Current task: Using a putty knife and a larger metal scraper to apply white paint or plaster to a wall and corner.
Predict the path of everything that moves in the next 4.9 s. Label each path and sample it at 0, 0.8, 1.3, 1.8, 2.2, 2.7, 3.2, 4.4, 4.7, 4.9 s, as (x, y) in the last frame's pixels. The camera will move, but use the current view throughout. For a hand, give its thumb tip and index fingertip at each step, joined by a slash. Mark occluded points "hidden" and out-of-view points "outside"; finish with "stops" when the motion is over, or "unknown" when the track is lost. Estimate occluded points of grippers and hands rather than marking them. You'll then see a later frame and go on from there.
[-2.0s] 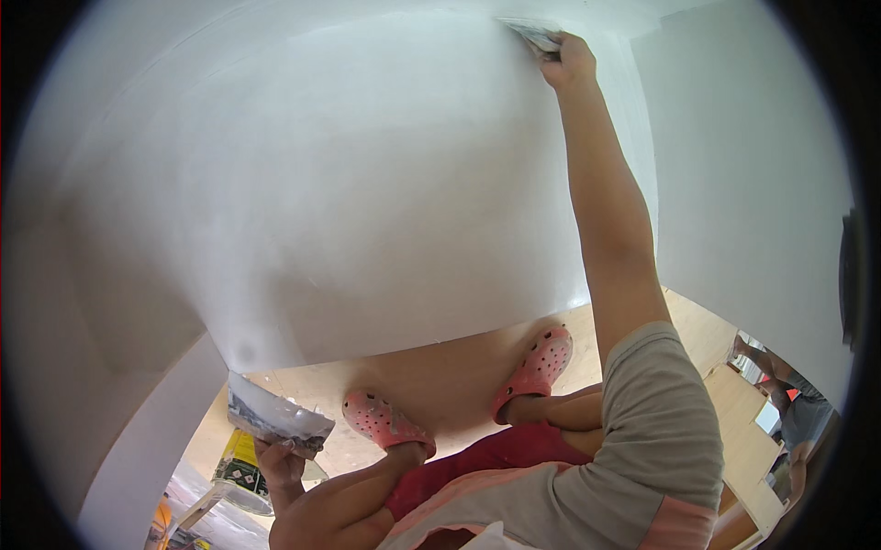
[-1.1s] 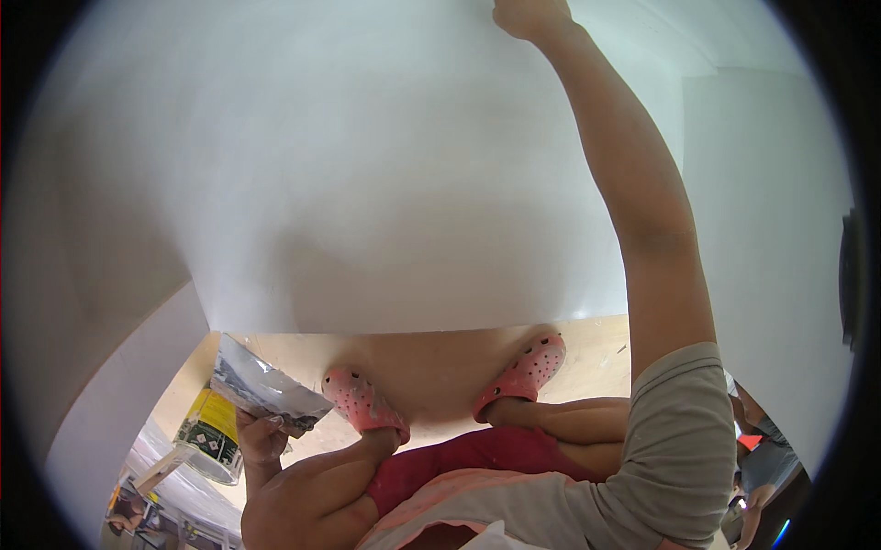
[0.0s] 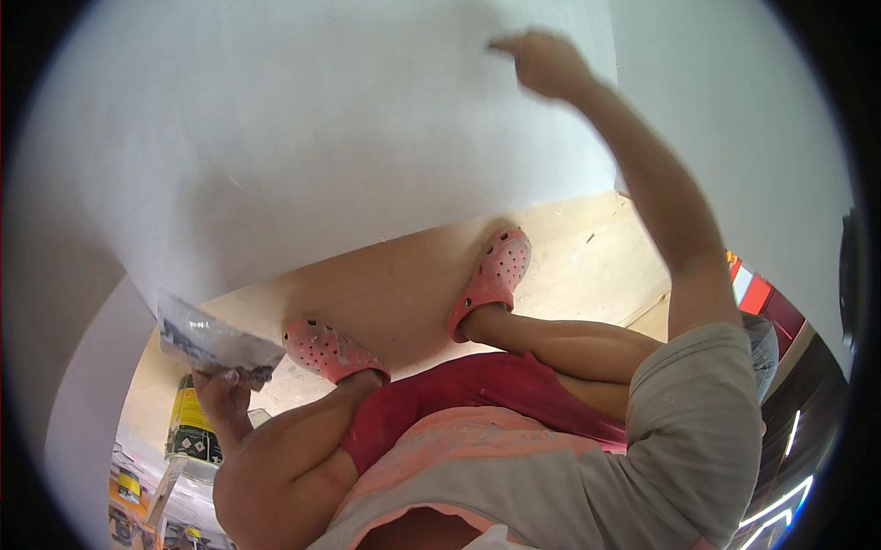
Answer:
large metal scraper with wooden grip: (218, 344) (206, 370) (204, 342) (201, 377) (199, 374) (202, 369) (163, 292) (219, 325) (193, 323) (191, 323)
small metal putty knife: (504, 47) (421, 194) (372, 298) (270, 249) (187, 204) (260, 298) (159, 284) (208, 147) (218, 129) (266, 281)
left hand: (230, 385)/(214, 337) (229, 401)/(206, 352) (223, 386)/(200, 337) (225, 410)/(195, 369) (223, 411)/(196, 373) (226, 403)/(201, 368) (177, 323)/(153, 281) (230, 367)/(218, 334) (214, 363)/(193, 329) (210, 368)/(186, 331)
right hand: (520, 58)/(492, 47) outside (406, 290)/(385, 282) (214, 115)/(206, 111) (219, 215)/(201, 205) (277, 300)/(267, 294) (189, 265)/(153, 282) outside (240, 138)/(230, 132) (284, 281)/(280, 270)

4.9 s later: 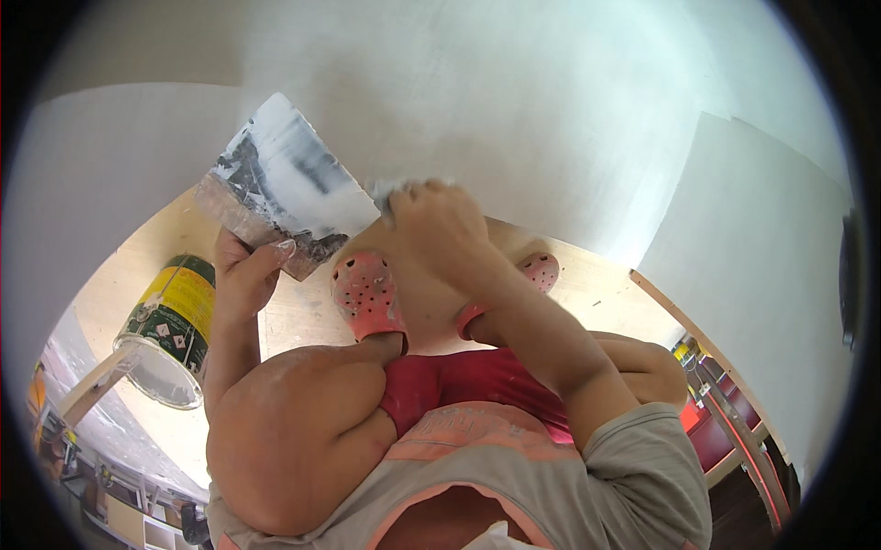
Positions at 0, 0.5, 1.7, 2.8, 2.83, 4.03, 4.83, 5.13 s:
large metal scraper with wooden grip: (286, 186) (316, 178) (272, 256) (252, 242) (258, 242) (285, 235) (214, 174) (260, 259)
small metal putty knife: (388, 197) (421, 188) hidden outside outside outside outside outside
left hand: (277, 250)/(269, 192) (299, 239)/(298, 166) (277, 303)/(261, 257) (246, 305)/(236, 228) (250, 302)/(241, 229) (270, 286)/(254, 231) (235, 244)/(210, 187) (271, 314)/(251, 262)
right hand: (413, 208)/(409, 195) (440, 220)/(404, 199) outside (550, 3)/outside outside outside (492, 11)/outside outside

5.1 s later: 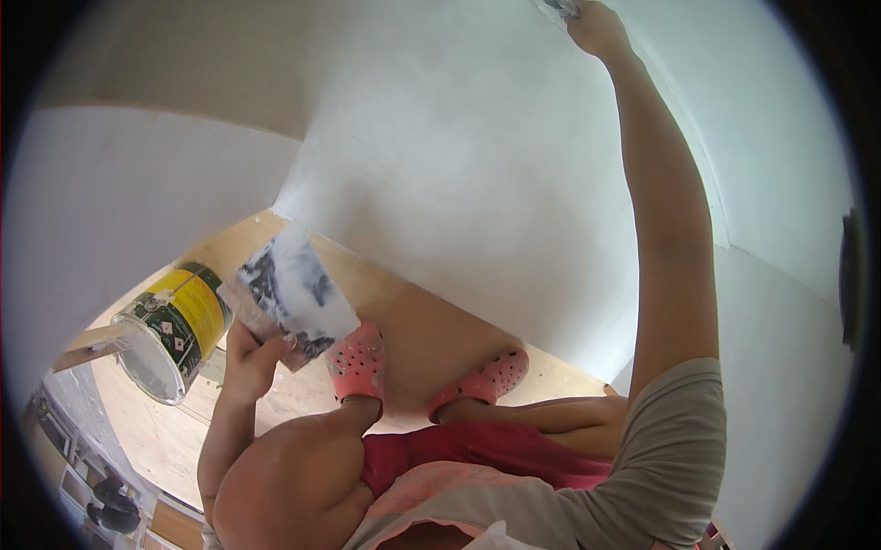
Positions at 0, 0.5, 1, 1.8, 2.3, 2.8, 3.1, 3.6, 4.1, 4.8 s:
large metal scraper with wooden grip: (289, 296) (288, 297) (280, 277) (265, 318) (279, 285) (317, 257) (246, 333) (229, 402) (250, 364) (245, 384)
small metal putty knife: (560, 8) (480, 120) (374, 294) (386, 294) (393, 295) (387, 309) (522, 140) outside (394, 163) hidden
left hand: (285, 346)/(279, 294) (281, 339)/(277, 299) (275, 324)/(267, 277) (255, 366)/(254, 311) (267, 333)/(269, 283) (309, 301)/(308, 262) (254, 377)/(242, 339) (238, 435)/(219, 402) (249, 406)/(238, 369) (250, 424)/(237, 388)
right hand: (576, 14)/(561, 5) (538, 48)/(522, 38) (401, 311)/(400, 288) (525, 28)/(509, 13) (419, 310)/(404, 286) (421, 319)/(402, 304) (544, 156)/(510, 132) outside (415, 184)/(413, 180) outside

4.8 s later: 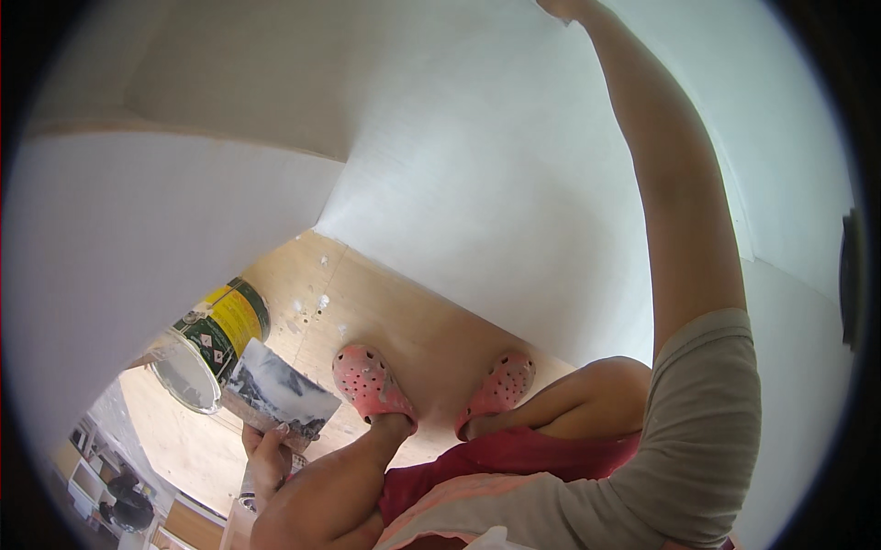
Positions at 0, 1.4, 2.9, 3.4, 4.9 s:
large metal scraper with wooden grip: (279, 395) (285, 371) (334, 319) (357, 302) (328, 327)
small metal putty knife: hidden (481, 184) (521, 371) (516, 382) (718, 336)
left hand: (283, 432)/(271, 397) (284, 421)/(285, 384) (306, 351)/(318, 312) (326, 337)/(343, 300) (304, 364)/(314, 318)
right hand: outside (496, 224)/(483, 192) (520, 387)/(520, 368) (529, 390)/(530, 381) (722, 360)/(723, 341)

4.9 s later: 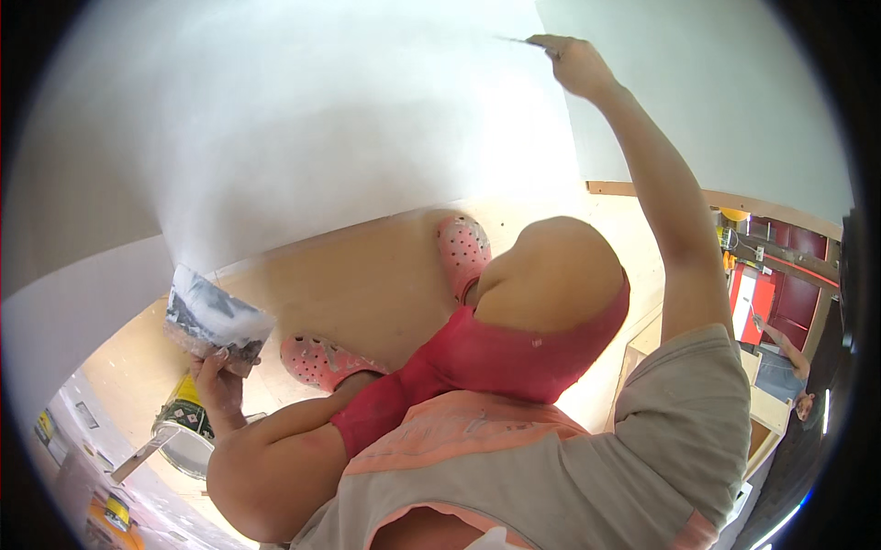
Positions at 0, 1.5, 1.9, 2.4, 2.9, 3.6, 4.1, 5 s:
large metal scraper with wooden grip: (218, 320) (286, 231) (237, 276) (193, 372) (264, 476) (258, 474) (248, 482) (238, 477)
small metal putty knife: (523, 41) (547, 151) (498, 170) (235, 291) (129, 427) (157, 463) hidden (189, 521)
wooden stirring stick: (142, 455) (142, 455) (142, 455) (142, 455) (163, 433) (161, 456) outside (188, 472)
left hand: (219, 355)/(210, 324) (268, 269)/(266, 236) (228, 319)/(225, 291) (222, 401)/(197, 376) (289, 487)/(266, 480) (279, 478)/(260, 476) (268, 482)/(247, 482) (261, 474)/(241, 475)
right hand: (552, 50)/(535, 39) (572, 160)/(553, 152) (506, 174)/(495, 163) (244, 286)/(219, 299) (130, 433)/(118, 406) (159, 462)/(144, 448) unknown

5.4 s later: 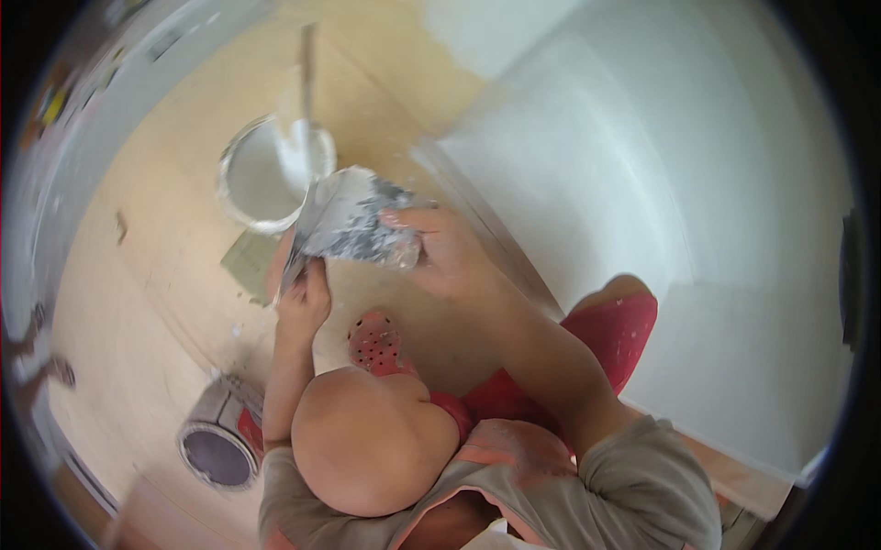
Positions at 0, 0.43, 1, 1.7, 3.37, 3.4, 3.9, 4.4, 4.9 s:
large metal scraper with wooden grip: (365, 220) (563, 164) (605, 90) hidden hidden hidden (470, 88) (453, 68) hidden
small metal putty knife: (303, 236) (400, 213) (374, 227) (336, 261) (326, 272) (320, 273) (329, 249) (320, 271) (317, 278)
left hand: (318, 249)/(316, 222) (393, 247)/(398, 233) (367, 253)/(377, 239) (343, 290)/(342, 278) (335, 303)/(333, 288) (330, 307)/(327, 292) (340, 283)/(337, 269) (332, 309)/(331, 290) (326, 311)/(324, 295)
right hand: (397, 210)/(377, 202) (586, 165)/(572, 151) (609, 74)/(606, 74) (577, 72)/(571, 68) (561, 54)/(555, 53) (559, 54)/(555, 55) (491, 91)/(478, 87) (476, 70)/(458, 73) (569, 66)/(562, 59)

